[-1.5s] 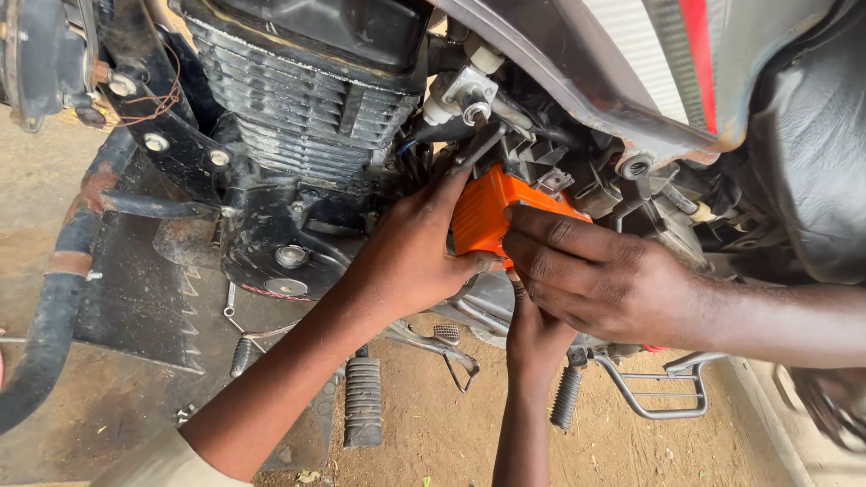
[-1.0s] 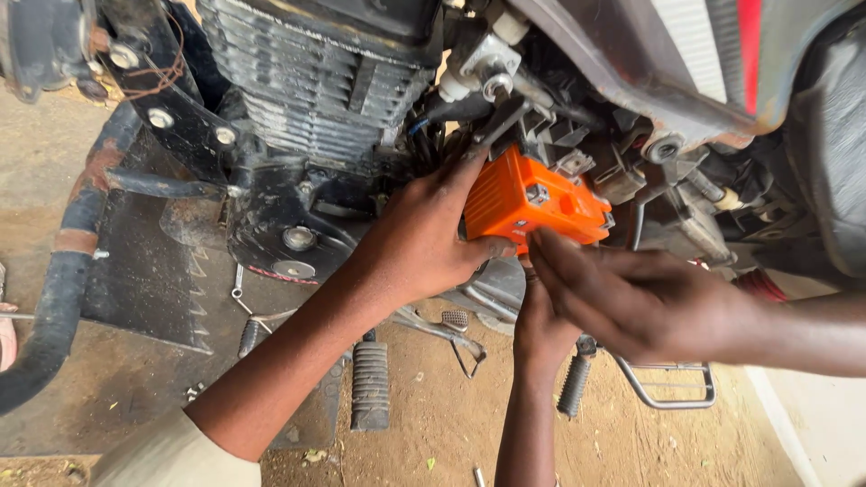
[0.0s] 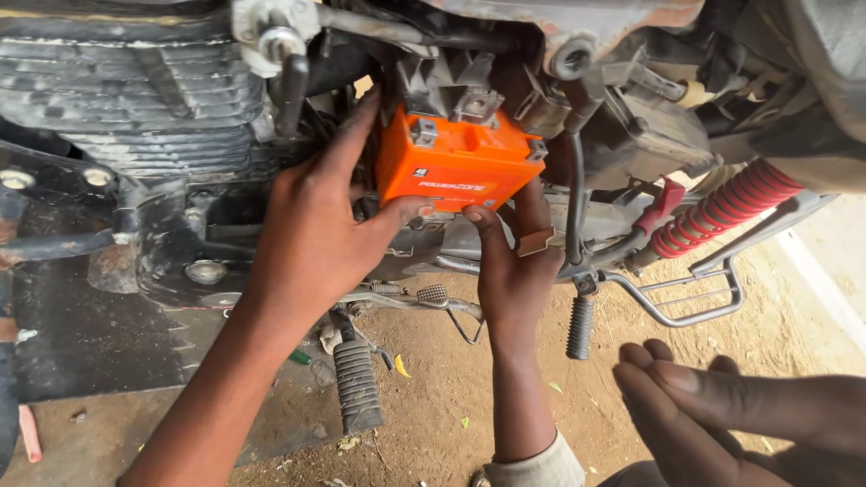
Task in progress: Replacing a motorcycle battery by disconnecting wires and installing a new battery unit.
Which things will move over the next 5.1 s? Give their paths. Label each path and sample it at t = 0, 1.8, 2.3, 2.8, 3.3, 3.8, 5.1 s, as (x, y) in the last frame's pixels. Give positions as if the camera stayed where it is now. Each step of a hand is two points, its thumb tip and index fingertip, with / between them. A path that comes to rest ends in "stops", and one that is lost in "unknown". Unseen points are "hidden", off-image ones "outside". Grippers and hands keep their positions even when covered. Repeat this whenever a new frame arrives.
orange motorcycle battery: (457, 162) (454, 186) (449, 166) (445, 144) (440, 122) stops
small terminal nut: hidden hidden hidden hidden (456, 354) hidden (403, 78)
small terminal bolt: hidden hidden hidden (421, 425) (459, 359) (448, 349) (438, 337)
right hand: (469, 208)/(521, 161) (486, 207)/(510, 185) (415, 414)/(420, 416) (418, 434)/(411, 428) (465, 355)/(471, 340) (461, 352)/(459, 341) (455, 340)/(444, 334)

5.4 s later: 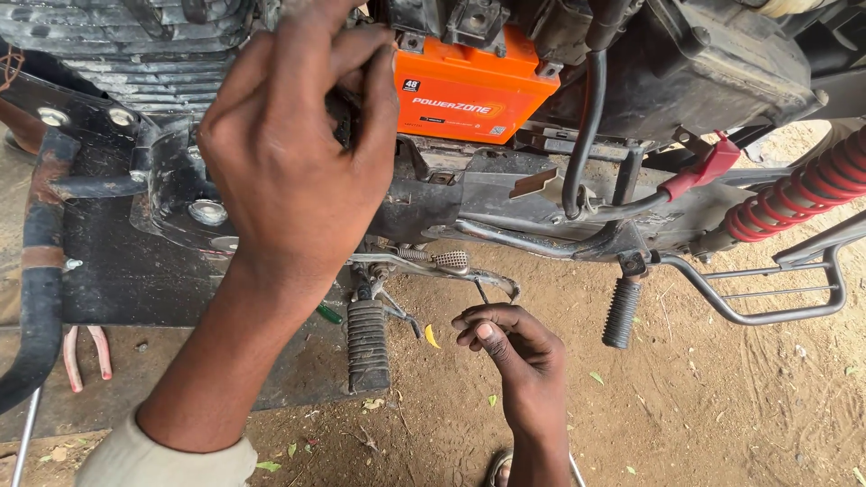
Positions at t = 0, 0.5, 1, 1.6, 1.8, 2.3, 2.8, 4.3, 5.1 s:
battery cable with red cap: (701, 168) (701, 168) (701, 168) (701, 168) (701, 168) (537, 307) (588, 298) (594, 226) (541, 151)
metal battery retaining strap: (533, 183) (533, 183) (533, 183) (533, 183) (533, 183) (500, 203) (504, 194) (470, 141) (459, 131)
left hand: (371, 58)/outside (365, 86)/(360, 21) (376, 108)/(363, 57) (303, 201)/(278, 161) (359, 203)/(342, 159) (381, 220)/(378, 165) (512, 271)/(546, 244) (533, 249)/(549, 217) (520, 180)/(525, 167)
right hand: (482, 328)/(470, 321) (478, 327)/(468, 321) (471, 330)/(460, 323) (514, 302)/(543, 274) (593, 262)/(698, 257) (518, 312)/(544, 262) (569, 315)/(604, 288) (580, 252)/(595, 247) (539, 166)/(572, 139)

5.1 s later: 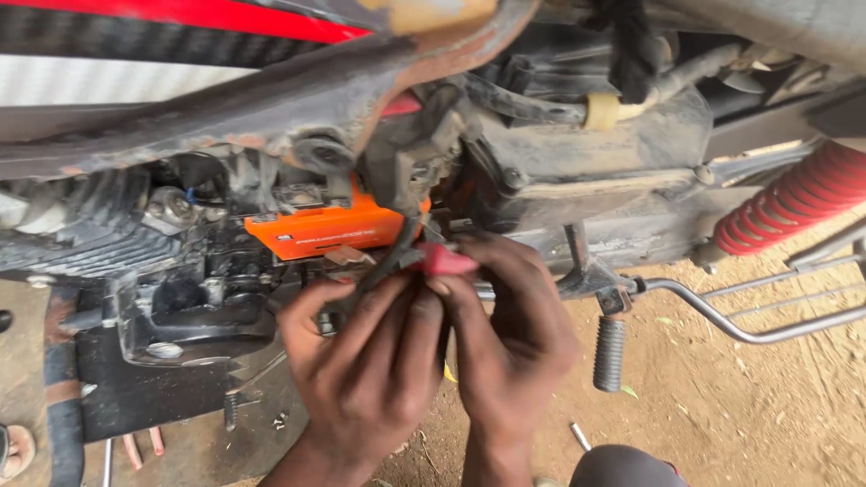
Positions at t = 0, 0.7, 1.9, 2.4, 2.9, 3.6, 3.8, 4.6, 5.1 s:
battery cable with red cap: (444, 261) (442, 199) hidden hidden hidden (422, 141) (445, 142) hidden hidden
metal battery retaining strap: (349, 257) (340, 231) hidden hidden hidden hidden hidden hidden hidden
left hand: (422, 300)/(424, 287) (408, 273)/(409, 251) (382, 262)/(389, 260) unknown
right hand: (443, 278)/(472, 246) (440, 220)/(465, 210) (445, 223)/(478, 240) (403, 366)/(413, 355) (290, 364)/(278, 357) (374, 479)/(365, 460) (430, 426)/(429, 420) (428, 154)/(411, 169) (432, 136)/(420, 131)

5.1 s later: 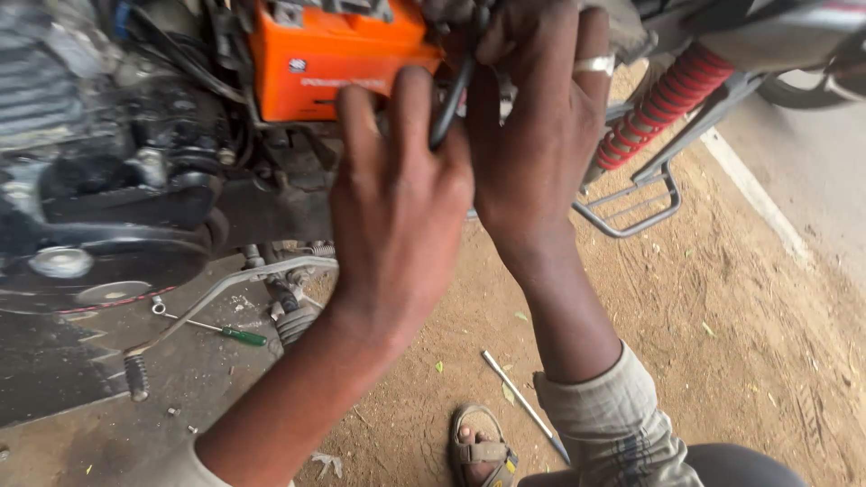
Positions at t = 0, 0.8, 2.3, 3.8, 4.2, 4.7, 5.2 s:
battery cable with red cap: hidden (462, 70) (476, 73) (420, 53) stops
metal battery retaining strap: hidden hidden (420, 129) (413, 108) hidden hidden hidden
left hand: (434, 154)/(426, 134) (431, 202)/(423, 126) (438, 162)/(405, 107) (434, 142)/(390, 74) (374, 140)/(321, 94) (376, 154)/(328, 115) (412, 127)/(364, 66)
right hand: (482, 69)/(506, 52) (456, 38)/outside (430, 71)/(507, 13) (461, 58)/outside unknown

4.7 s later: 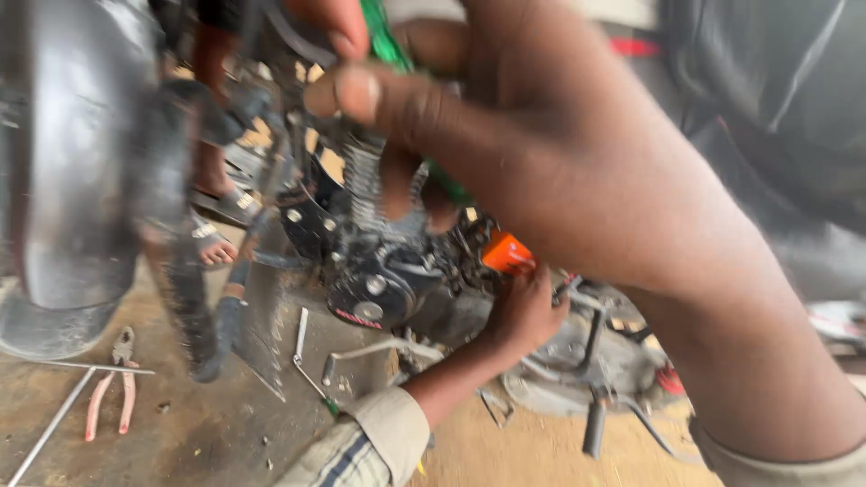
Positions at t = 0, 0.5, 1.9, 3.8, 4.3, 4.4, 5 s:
green-handled screwdriver with yellow shaft: (406, 88) (669, 374) (615, 339) (621, 318) stops
left hand: (565, 297)/(548, 268) (588, 293)/(574, 254) (613, 294)/(622, 290) (619, 296)/(624, 297) (620, 299)/(622, 297) (617, 293)/(624, 293) (618, 286)/(625, 285)
right hand: (364, 94)/(358, 24) (677, 436)/(690, 406) (614, 392)/(633, 369) (613, 329)/(640, 329) (620, 333)/(648, 339) (625, 332)/(644, 343) (658, 362)/(617, 363)

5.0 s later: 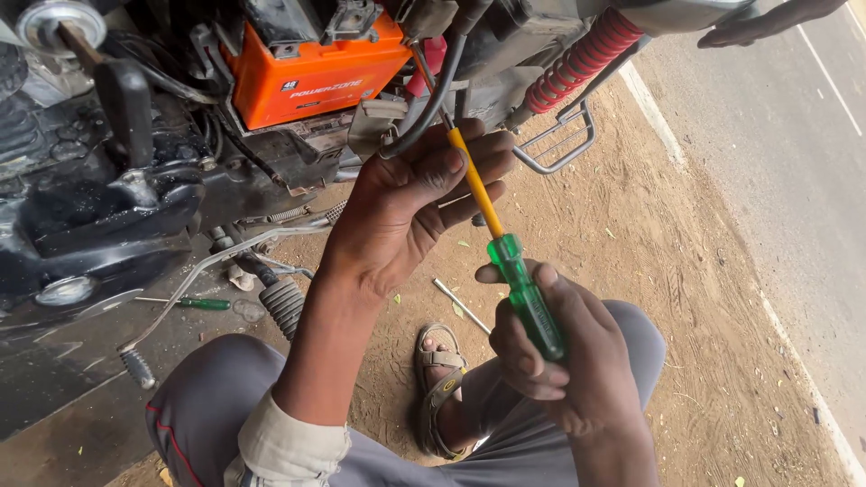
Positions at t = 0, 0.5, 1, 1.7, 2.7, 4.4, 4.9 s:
green-handled screwdriver with yellow shaft: (490, 216) (498, 219) (484, 216) (492, 211) (498, 242) (481, 355) (549, 342)
left hand: (461, 154)/(469, 130) (468, 164)/(475, 135) (460, 157)/(464, 134) (461, 164)/(473, 132) (483, 211)/(491, 198) (441, 413)/(416, 398) (375, 280)/(368, 279)
right hand: (562, 280)/(499, 273) (550, 282)/(502, 279) (507, 282)/(528, 238) (515, 266)/(501, 253) (532, 280)/(486, 270) (444, 394)/(433, 368) (480, 383)/(480, 382)

